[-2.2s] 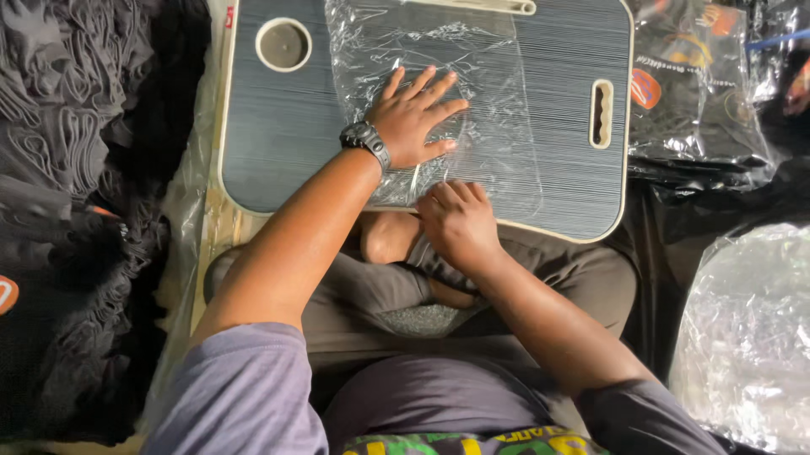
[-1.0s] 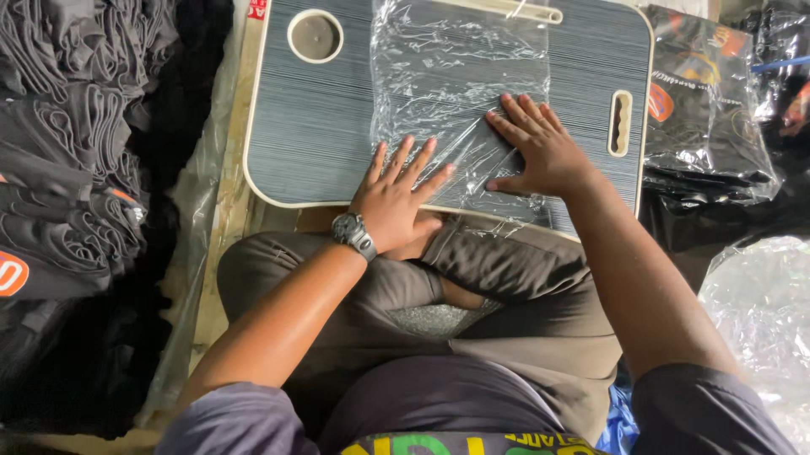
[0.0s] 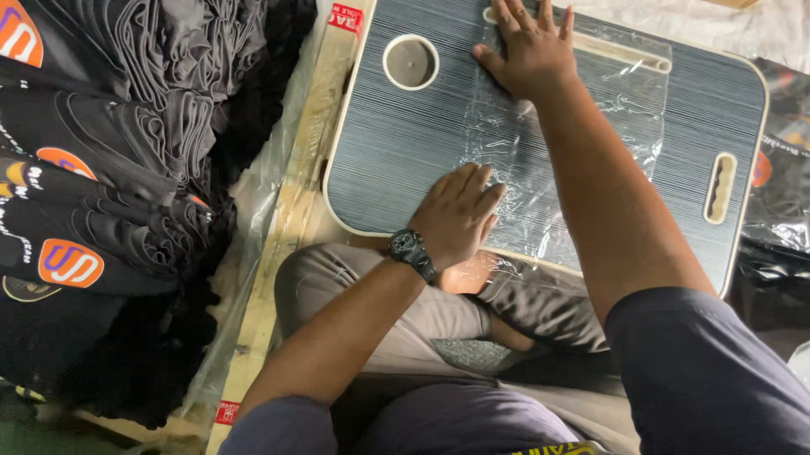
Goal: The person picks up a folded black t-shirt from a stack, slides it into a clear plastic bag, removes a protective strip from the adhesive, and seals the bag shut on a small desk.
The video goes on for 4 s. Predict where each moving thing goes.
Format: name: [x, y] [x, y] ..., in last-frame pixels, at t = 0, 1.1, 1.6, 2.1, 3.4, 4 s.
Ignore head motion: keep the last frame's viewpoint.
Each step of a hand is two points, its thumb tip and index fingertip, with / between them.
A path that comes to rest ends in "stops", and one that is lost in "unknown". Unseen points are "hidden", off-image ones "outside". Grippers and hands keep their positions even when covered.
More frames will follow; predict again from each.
clear plastic bag: [563, 152] [546, 177] stops
folded black printed t-shirt: [82, 246] [82, 246] [100, 227] hidden [679, 399] [624, 293]
left hand: [495, 223]/[502, 194] [80, 273]/[88, 261] outside unknown
right hand: [474, 55]/[498, 3] [376, 225]/[394, 245] [152, 246]/[137, 206] [157, 342]/[147, 287] outside/[688, 411] [643, 340]/[657, 345]

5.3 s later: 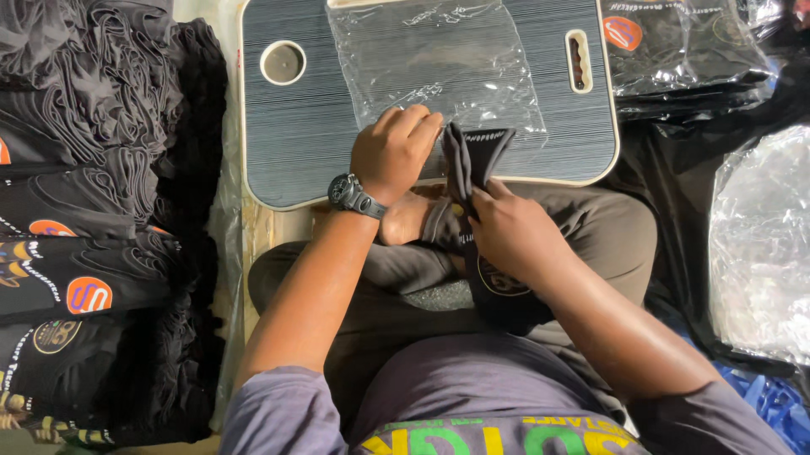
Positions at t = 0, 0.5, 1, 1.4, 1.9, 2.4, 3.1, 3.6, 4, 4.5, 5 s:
clear plastic bag: [437, 73] [443, 72] [454, 63] [437, 60] [496, 90] [525, 117] [555, 121] [462, 89] [468, 93] [469, 95] [457, 92]
folded black printed t-shirt: [491, 221] [472, 217] [457, 190] [466, 165] [504, 122] [523, 103] [538, 117] [436, 104] [417, 110] [412, 106] [410, 96]
left hand: [437, 134]/[439, 128] [467, 163]/[463, 135] [419, 171]/[415, 152] [474, 194]/[488, 164] [517, 246]/[525, 177] [528, 292]/[548, 241] [480, 288]/[503, 262] [447, 209]/[455, 209] [450, 217]/[464, 214] [345, 105]/[364, 113] [356, 70]/[339, 88]
right hand: [476, 229]/[476, 208] [463, 196]/[464, 179] [455, 185]/[458, 159] [468, 172]/[463, 158] [498, 199]/[491, 192] [546, 134]/[534, 112] [601, 49]/[623, 22] [398, 103]/[405, 69] [381, 78]/[392, 64] [381, 96]/[384, 74] [389, 88]/[391, 77]

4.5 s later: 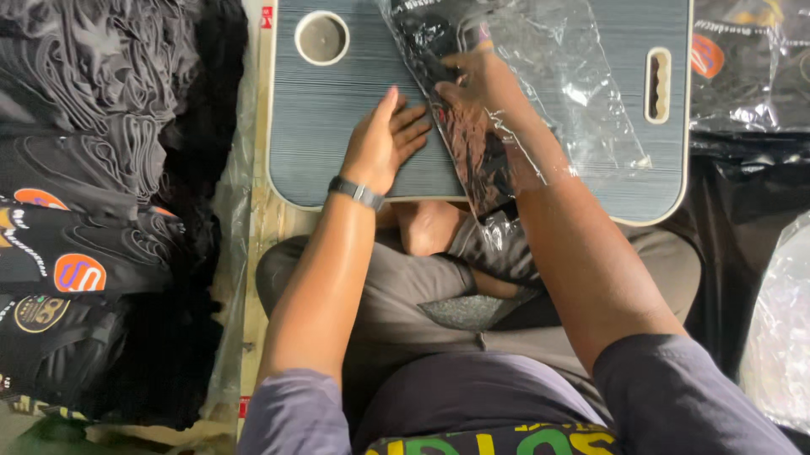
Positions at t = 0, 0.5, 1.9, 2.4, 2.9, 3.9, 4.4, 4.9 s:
clear plastic bag: [525, 95] [515, 90] [500, 70] [485, 62] [493, 69] [489, 57] [482, 59] [492, 63]
folded black printed t-shirt: [462, 101] [463, 90] [498, 68] [485, 62] [492, 66] [486, 57] [482, 59] [492, 63]
left hand: [393, 95]/[408, 102] [404, 50]/[382, 69] [457, 6]/outside [467, 177]/[462, 156] [427, 199]/[408, 195] [406, 161]/[409, 129] [404, 169]/[406, 134] [431, 189]/[428, 148]
right hand: [429, 85]/[435, 58] [445, 81]/[446, 66] [505, 190]/[521, 138] [494, 220]/[530, 152] [486, 223]/[526, 165] [428, 193]/[425, 125] [427, 209]/[425, 139] [473, 179]/[468, 118]

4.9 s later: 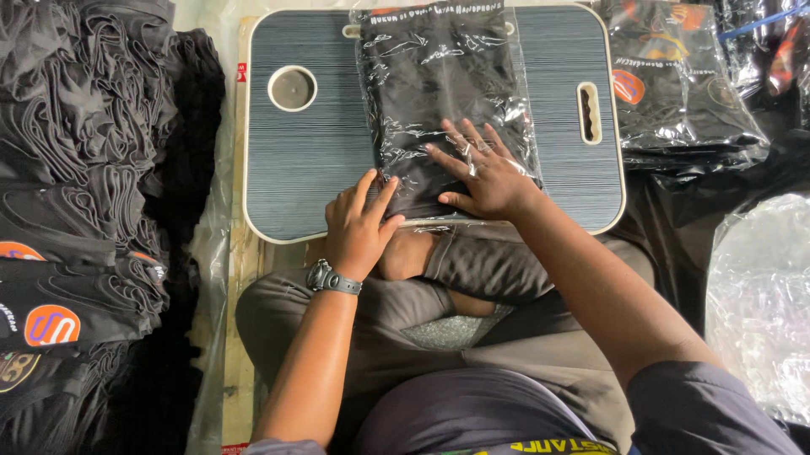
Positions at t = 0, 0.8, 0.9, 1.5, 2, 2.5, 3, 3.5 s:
left hand: [402, 220]/[396, 183] [396, 219]/[394, 187] [395, 219]/[394, 188] [399, 232]/[397, 217] [395, 230]/[394, 217] [385, 211]/[378, 192] [384, 208]/[386, 198] [445, 136]/[437, 98]
right hand: [440, 208]/[431, 155] [418, 205]/[412, 154] [429, 223]/[423, 177] [531, 227]/[523, 204] [538, 215]/[537, 211] [535, 190]/[545, 185] [438, 245]/[449, 191] [466, 139]/[475, 87]

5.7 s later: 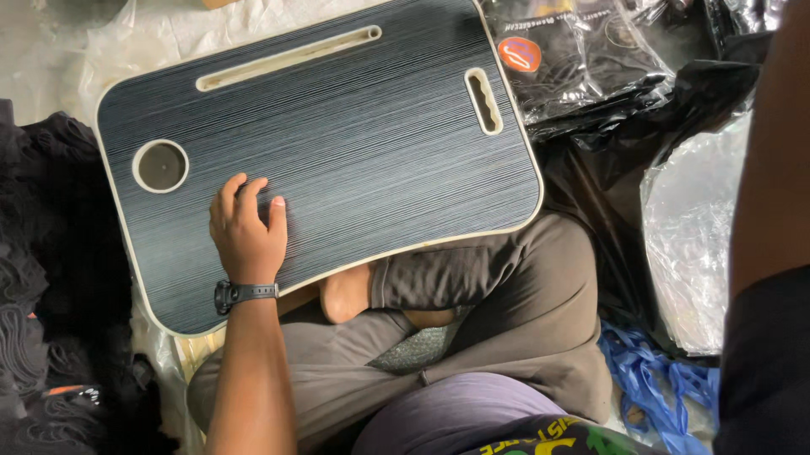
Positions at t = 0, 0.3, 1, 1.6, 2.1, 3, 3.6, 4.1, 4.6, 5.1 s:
clear plastic bag: hidden [639, 18] [575, 55] [575, 41] stops
folded black printed t-shirt: hidden [636, 18] [575, 55] [575, 41] stops
clear plastic bag: [702, 227] [702, 227] [702, 227] [702, 227] [801, 269] [480, 185] [373, 158] [362, 163] [362, 171] [270, 173]
left hand: [278, 208]/[265, 190] [280, 213]/[266, 195] [278, 216]/[264, 195] [282, 211]/[270, 190] [286, 210]/[274, 190] [286, 208]/[273, 187] [291, 208]/[266, 185] [325, 227]/[300, 187] [276, 216]/[247, 178] [358, 161]/[337, 115]

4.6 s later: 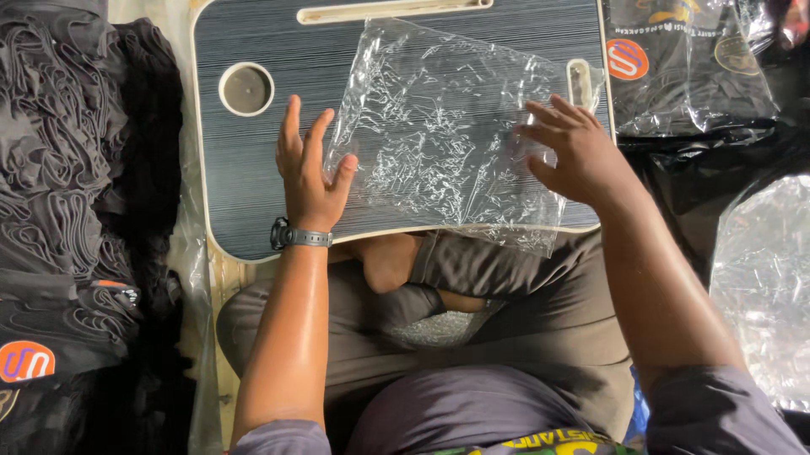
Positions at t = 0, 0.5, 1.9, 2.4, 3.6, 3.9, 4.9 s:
clear plastic bag: [458, 133] [357, 118] [366, 121] [363, 120] [400, 109] [417, 113] [428, 115]
left hand: [354, 161]/[332, 118] [438, 127]/[427, 76] [441, 133]/[433, 79] [442, 134]/[434, 80] [399, 253]/[401, 217] [389, 261]/[397, 222] [362, 230]/[354, 190]
right hand: [527, 166]/[514, 138] [470, 170]/[457, 151] [497, 192]/[500, 191] [440, 231]/[430, 185] [448, 258]/[457, 214] [497, 217]/[485, 184] [494, 233]/[509, 152]

